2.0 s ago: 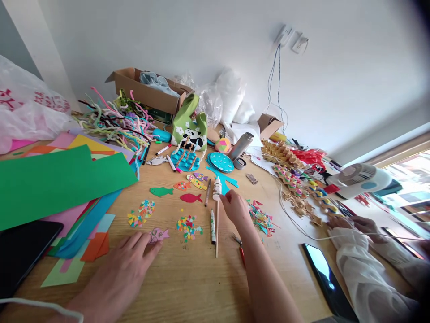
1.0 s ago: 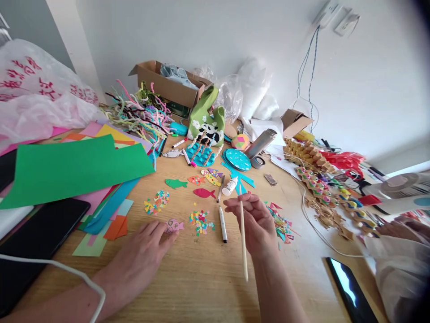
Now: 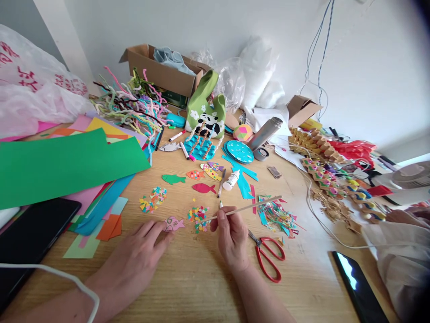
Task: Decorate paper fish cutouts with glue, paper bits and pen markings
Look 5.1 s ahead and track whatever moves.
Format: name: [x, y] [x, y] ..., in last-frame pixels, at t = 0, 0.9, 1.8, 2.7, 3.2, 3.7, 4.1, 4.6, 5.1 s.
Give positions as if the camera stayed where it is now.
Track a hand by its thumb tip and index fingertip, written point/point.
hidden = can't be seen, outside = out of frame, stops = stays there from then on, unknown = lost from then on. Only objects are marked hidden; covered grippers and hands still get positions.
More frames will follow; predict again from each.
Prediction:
thin wooden stick: [242, 209] [240, 195] [239, 202] [242, 207] [250, 219] [250, 218] [242, 204] [256, 213] [247, 210]
right hand: [221, 211]/[216, 223] [217, 202]/[214, 211] [220, 204]/[218, 214] [218, 206]/[212, 211] [221, 208]/[216, 203] [223, 206]/[216, 203] [223, 207]/[219, 217] [231, 206]/[224, 210] [224, 210]/[218, 220]

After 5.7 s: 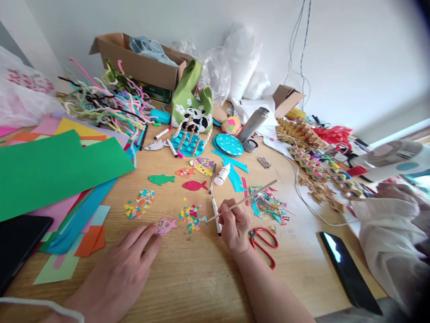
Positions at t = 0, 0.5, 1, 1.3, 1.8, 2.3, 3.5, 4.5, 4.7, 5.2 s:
thin wooden stick: [241, 201] [240, 203] [239, 206] [238, 207] [238, 210] [237, 207] [230, 215] [229, 208] [233, 209] [230, 198]
right hand: [224, 204]/[221, 220] [224, 206]/[224, 222] [220, 209]/[221, 224] [220, 210]/[220, 226] [220, 212]/[221, 228] [218, 212]/[219, 227] [212, 218]/[217, 235] [210, 214]/[212, 231] [214, 209]/[212, 225] [214, 199]/[212, 212]

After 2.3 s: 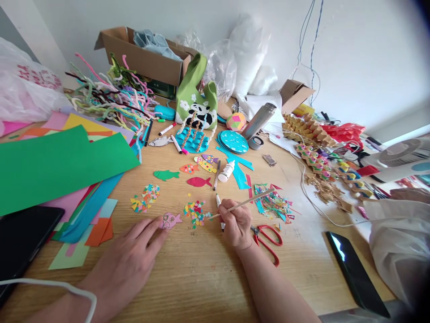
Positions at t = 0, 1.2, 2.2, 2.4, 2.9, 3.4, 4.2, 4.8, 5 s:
thin wooden stick: [241, 204] [234, 211] [233, 204] [237, 205] [235, 194] [232, 195] [228, 208] [228, 209] [225, 213]
right hand: [222, 207]/[223, 222] [216, 214]/[221, 230] [215, 209]/[216, 226] [218, 205]/[216, 221] [218, 195]/[216, 208] [217, 198]/[217, 214] [215, 210]/[218, 226] [213, 212]/[216, 227] [211, 214]/[216, 230]

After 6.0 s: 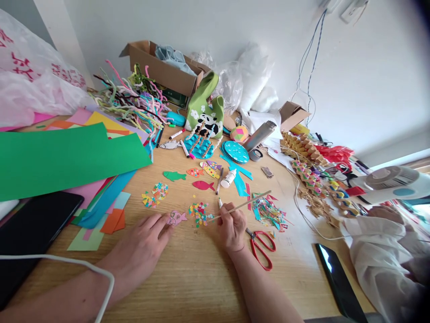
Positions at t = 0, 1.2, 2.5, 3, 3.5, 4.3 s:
thin wooden stick: hidden [207, 204] [243, 218] [242, 205] [233, 204] [237, 203]

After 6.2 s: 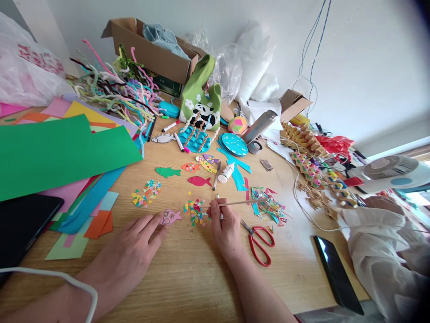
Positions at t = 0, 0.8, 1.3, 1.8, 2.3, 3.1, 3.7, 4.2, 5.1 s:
thin wooden stick: [235, 204] [209, 204] [203, 211] [200, 212] [201, 213] [199, 214] [201, 209] [219, 196] [228, 190]
left hand: [145, 238]/[167, 224] [147, 238]/[166, 226] [152, 238]/[168, 224] [153, 239]/[168, 224] [153, 239]/[166, 224] [151, 239]/[167, 224] [149, 237]/[168, 222] [144, 238]/[168, 221] [145, 237]/[168, 220]
right hand: [213, 203]/[209, 211] [187, 208]/[182, 218] [178, 215]/[174, 226] [176, 216]/[171, 226] [176, 216]/[171, 224] [175, 217]/[170, 225] [177, 213]/[174, 226] [200, 196]/[195, 209] [213, 190]/[211, 204]

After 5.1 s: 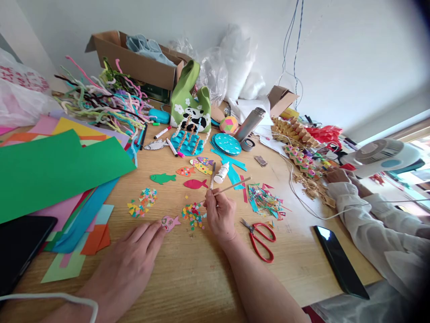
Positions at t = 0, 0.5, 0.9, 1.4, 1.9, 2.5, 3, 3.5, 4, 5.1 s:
thin wooden stick: [224, 190] [222, 190] [223, 191] [220, 189] [225, 189] [194, 204] [190, 208] [189, 210] [187, 207] [196, 201]
right hand: [209, 191]/[208, 206] [209, 190]/[207, 203] [204, 192]/[202, 207] [206, 193]/[204, 202] [209, 191]/[205, 199] [175, 212]/[172, 223] [170, 215]/[167, 226] [169, 216]/[167, 227] [169, 215]/[167, 225] [178, 209]/[176, 220]

